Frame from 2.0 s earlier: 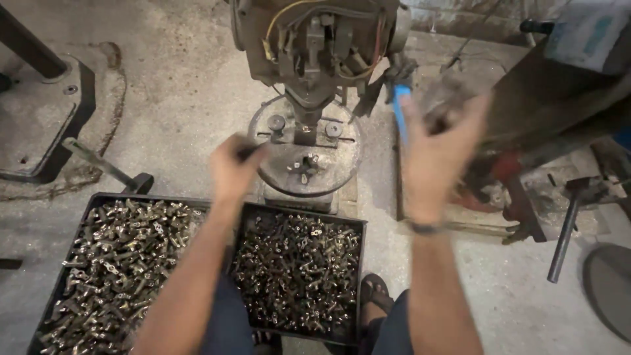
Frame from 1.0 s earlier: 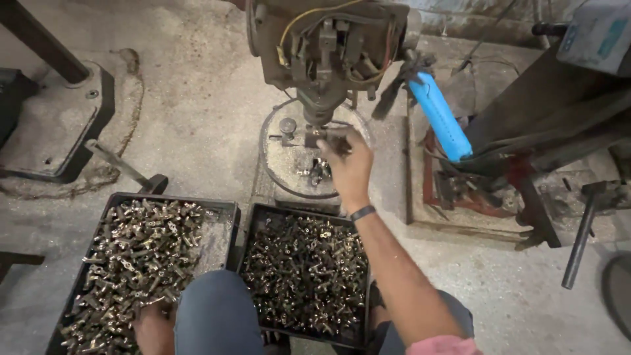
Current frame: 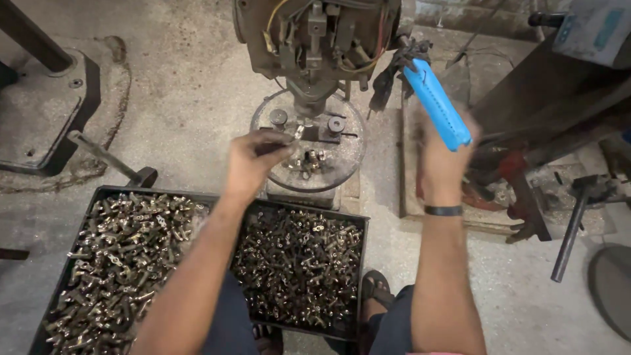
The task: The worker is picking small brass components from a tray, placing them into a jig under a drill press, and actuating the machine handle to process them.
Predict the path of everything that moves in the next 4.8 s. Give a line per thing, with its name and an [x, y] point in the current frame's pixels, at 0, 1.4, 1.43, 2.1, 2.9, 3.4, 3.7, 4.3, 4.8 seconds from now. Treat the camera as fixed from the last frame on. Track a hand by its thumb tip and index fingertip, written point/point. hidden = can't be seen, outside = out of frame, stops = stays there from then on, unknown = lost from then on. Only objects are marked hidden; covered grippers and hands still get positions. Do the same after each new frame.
blue press lever handle: [438, 105] [438, 105] [438, 105] [438, 105] [395, 109] [464, 71] [464, 71] [464, 71] [429, 108]
small brass component: [298, 133] [312, 124] [312, 124] [312, 124] hidden hidden hidden hidden hidden
small brass component: hidden hidden hidden [277, 153] [308, 124] [308, 124] [310, 129] [319, 152] [319, 152]
small brass component: hidden hidden hidden hidden hidden hidden hidden [274, 152] [313, 123]
left hand: [290, 151]/[288, 140] [170, 303]/[161, 298] [168, 301]/[159, 295] [276, 157]/[276, 147] [169, 288]/[169, 284] [163, 312]/[156, 305] [164, 315]/[153, 307] [268, 160]/[266, 146] [278, 140]/[267, 142]
right hand: [430, 109]/[433, 106] [331, 140]/[335, 121] [326, 140]/[330, 122] [367, 138]/[368, 129] [371, 120]/[384, 103] [340, 131]/[340, 121] [318, 137]/[326, 132] [388, 129]/[387, 119] [443, 89]/[501, 58]

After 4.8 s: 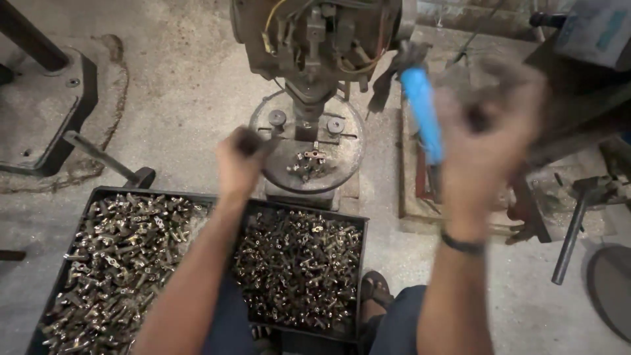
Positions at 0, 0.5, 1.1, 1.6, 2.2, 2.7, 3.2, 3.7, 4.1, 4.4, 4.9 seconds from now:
blue press lever handle: [422, 113] [394, 110] [462, 69] [462, 69] [452, 70] [394, 107] [435, 104] [435, 104] [435, 104] [406, 109] [399, 123]
small brass component: hidden hidden hidden [181, 212] [297, 124] [305, 124] [305, 124] [308, 151] hidden hidden hidden
small brass component: hidden hidden hidden hidden hidden hidden hidden [206, 190] [302, 125] [308, 124] [308, 124]
left hand: [272, 144]/[260, 146] [160, 307]/[154, 295] [160, 318]/[156, 305] [182, 225]/[175, 218] [295, 132]/[285, 135] [164, 290]/[159, 286] [165, 301]/[157, 296] [215, 201]/[210, 191] [300, 134]/[289, 129] [240, 160]/[230, 159] [174, 287]/[163, 282]
right hand: [435, 94]/[494, 63] [370, 114]/[392, 101] [310, 137]/[317, 125] [341, 144]/[342, 137] [504, 92]/[530, 56] [367, 115]/[402, 90] [333, 141]/[334, 122] [321, 162]/[324, 151] [491, 84]/[504, 73] [380, 119]/[410, 90] [389, 116]/[382, 110]

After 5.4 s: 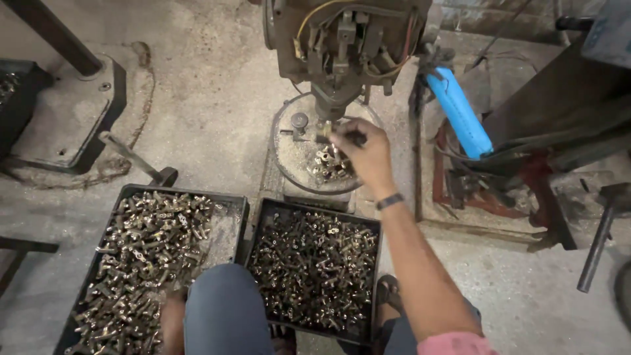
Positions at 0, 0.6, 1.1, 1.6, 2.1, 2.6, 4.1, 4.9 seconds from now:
blue press lever handle: [459, 112] [459, 112] [459, 112] [421, 104] [447, 112] [447, 112] [424, 120] [456, 101]
small brass component: hidden [183, 224] [318, 120] [323, 121] [323, 121] [325, 147] hidden hidden
small brass component: hidden hidden hidden hidden hidden [178, 199] [321, 122] hidden
left hand: [189, 295]/[186, 292] [192, 235]/[178, 226] [313, 135]/[304, 127] [207, 228]/[194, 222] [186, 285]/[180, 278] [188, 204]/[182, 199] [196, 275]/[189, 268] [187, 297]/[185, 296]
right hand: [334, 138]/[339, 132] [399, 126]/[407, 113] [547, 85]/[548, 78] [392, 117]/[410, 99] [393, 121]/[375, 116] [334, 153]/[338, 146] [422, 108]/[387, 110] [306, 175]/[322, 140]

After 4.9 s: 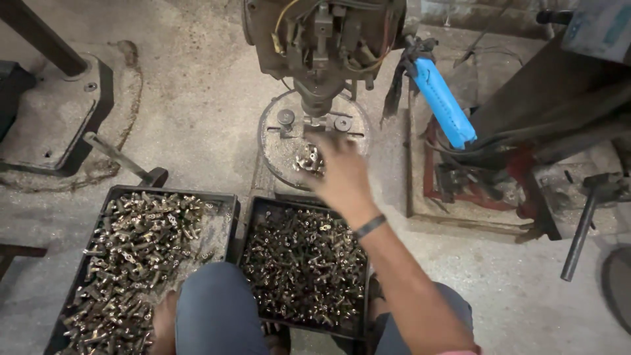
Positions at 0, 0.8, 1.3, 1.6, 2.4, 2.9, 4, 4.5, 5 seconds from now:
blue press lever handle: [444, 103] [444, 103] [444, 103] [444, 103] [444, 103] [406, 109] [442, 101] [442, 101] [405, 105]
small brass component: hidden hidden hidden [158, 283] [301, 123] [312, 124] [314, 155] stops
small brass component: hidden hidden hidden hidden hidden hidden [161, 245] [307, 126] [310, 120]
left hand: [182, 299]/[181, 298] [180, 293]/[176, 296] [181, 300]/[175, 297] [173, 296]/[167, 292] [302, 134]/[293, 126] [199, 245]/[192, 241] [177, 248]/[165, 253] [305, 138]/[297, 131] [199, 253]/[183, 255]
right hand: [297, 175]/[312, 139] [376, 138]/[382, 122] [379, 135]/[386, 124] [383, 133]/[384, 118] [457, 104]/[465, 101] [382, 125]/[394, 100] [321, 164]/[325, 151] [504, 76]/[503, 74] [378, 124]/[391, 102]

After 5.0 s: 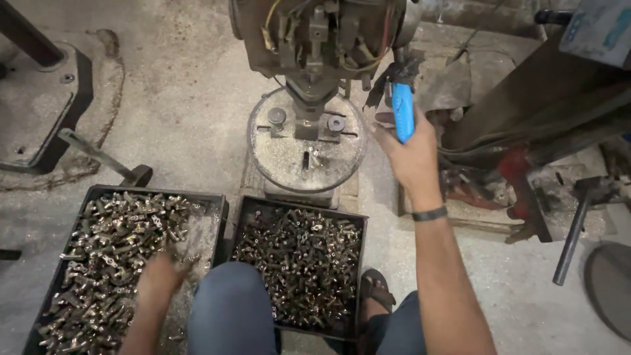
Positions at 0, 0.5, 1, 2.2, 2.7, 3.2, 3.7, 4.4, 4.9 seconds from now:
blue press lever handle: [403, 111] [407, 125] [449, 109] [449, 109] [399, 112] [477, 69] stops
small brass component: hidden hidden hidden [303, 126] [307, 127] [307, 127] [317, 157] hidden hidden
small brass component: hidden hidden hidden hidden hidden hidden hidden [252, 145] [306, 125]
left hand: [190, 258]/[173, 260] [174, 321]/[158, 300] [197, 282]/[198, 260] [305, 132]/[291, 127] [199, 259]/[187, 245] [175, 284]/[172, 283] [172, 295]/[170, 286] [266, 155]/[259, 141] [303, 132]/[292, 128]
right hand: [376, 130]/[389, 108] [390, 123]/[368, 120] [316, 148]/[325, 142] [488, 92]/[495, 88] [376, 124]/[389, 106] [362, 134]/[353, 124] [324, 168]/[332, 157] [394, 126]/[394, 120] [502, 94]/[511, 80]

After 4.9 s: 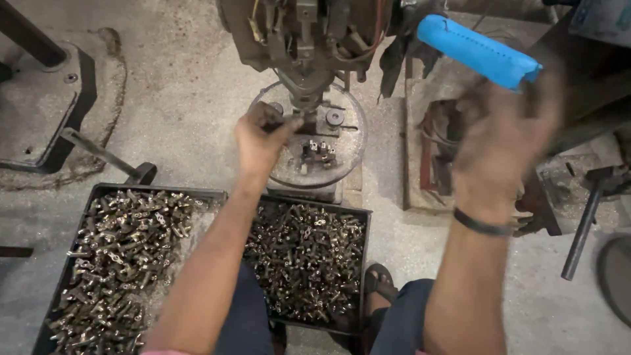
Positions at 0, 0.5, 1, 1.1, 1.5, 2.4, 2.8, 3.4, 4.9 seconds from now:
blue press lever handle: [478, 52] [403, 101] [409, 116] [477, 59] [477, 59] [477, 59] [409, 97] [412, 117] [412, 97]
small brass component: [299, 117] [302, 118] [302, 118] [302, 118] [302, 142] hidden hidden hidden hidden
left hand: [298, 125]/[286, 121] [194, 214]/[183, 205] [172, 252]/[172, 244] [175, 256]/[176, 249] [175, 268]/[173, 263] [300, 132]/[294, 125] [216, 172]/[208, 171] [178, 270]/[177, 266] [257, 169]/[250, 163]
right hand: [499, 79]/[508, 64] [373, 114]/[421, 73] [406, 106]/[372, 102] [355, 123]/[351, 112] [307, 158]/[312, 146] [510, 80]/[523, 69] [390, 106]/[451, 67] [406, 110]/[384, 103] [394, 100]/[433, 53]

